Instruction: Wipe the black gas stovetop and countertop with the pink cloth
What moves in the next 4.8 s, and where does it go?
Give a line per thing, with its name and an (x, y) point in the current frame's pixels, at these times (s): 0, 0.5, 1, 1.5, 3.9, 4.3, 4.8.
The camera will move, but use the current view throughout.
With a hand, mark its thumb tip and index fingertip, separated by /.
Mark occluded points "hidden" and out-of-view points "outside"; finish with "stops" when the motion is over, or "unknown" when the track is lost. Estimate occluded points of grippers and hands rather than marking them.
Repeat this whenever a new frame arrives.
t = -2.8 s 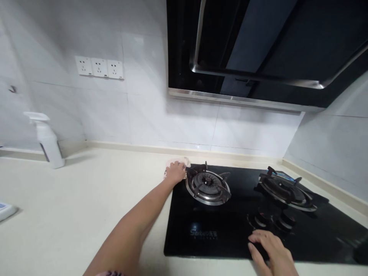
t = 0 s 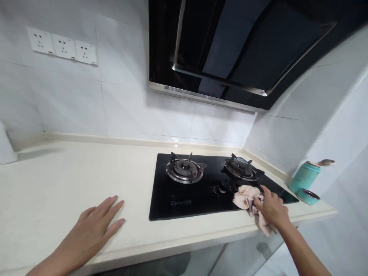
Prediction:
pink cloth: (253, 205) (254, 189) (228, 177) (232, 180) (205, 165) (206, 173) (206, 191)
right hand: (257, 198)/(260, 190) (245, 179)/(244, 181) (223, 171)/(224, 173) (231, 183)/(228, 183) (204, 163)/(205, 160) unknown

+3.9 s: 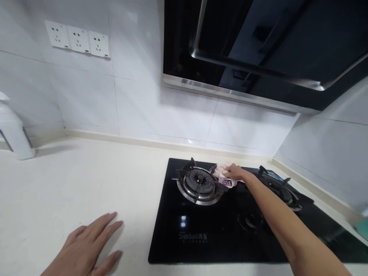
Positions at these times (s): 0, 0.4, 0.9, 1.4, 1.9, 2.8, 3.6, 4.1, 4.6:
pink cloth: (225, 176) (226, 189) (228, 219) (176, 232) (251, 260) (281, 232) outside (275, 180) hidden

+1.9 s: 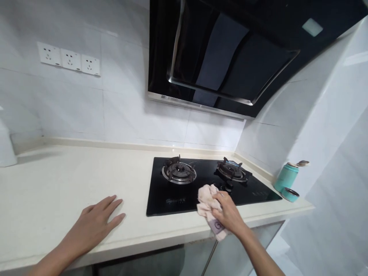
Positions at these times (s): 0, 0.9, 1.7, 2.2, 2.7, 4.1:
pink cloth: (212, 209) (231, 193) (257, 269) (223, 159) hidden (148, 211)
left hand: (113, 218)/(121, 206) (121, 214)/(121, 201) (117, 215)/(124, 206) (118, 217)/(124, 206) (122, 217)/(122, 205) (119, 216)/(123, 204)
right hand: (214, 209)/(210, 200) (219, 180)/(218, 178) (251, 254)/(245, 253) (231, 149)/(236, 142) unknown

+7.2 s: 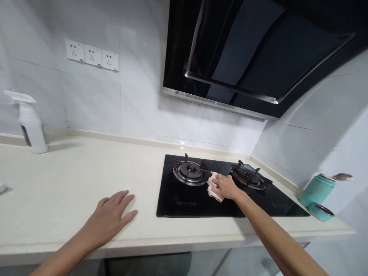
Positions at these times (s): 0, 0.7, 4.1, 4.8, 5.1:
pink cloth: (216, 186) (182, 212) (277, 210) (131, 246) (111, 258)
right hand: (213, 187)/(213, 186) (169, 225)/(173, 214) (273, 205)/(277, 200) (113, 258)/(115, 224) (96, 251)/(95, 228)

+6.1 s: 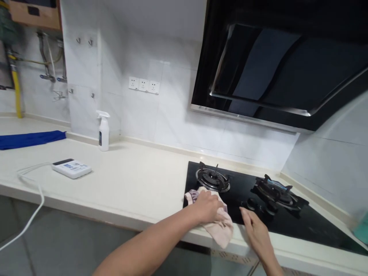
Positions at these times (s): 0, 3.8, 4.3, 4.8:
pink cloth: (213, 214) (162, 230) (23, 204) (76, 211)
left hand: (227, 221)/(223, 210) (160, 247)/(165, 228) (35, 207)/(43, 191) (78, 223)/(91, 202)

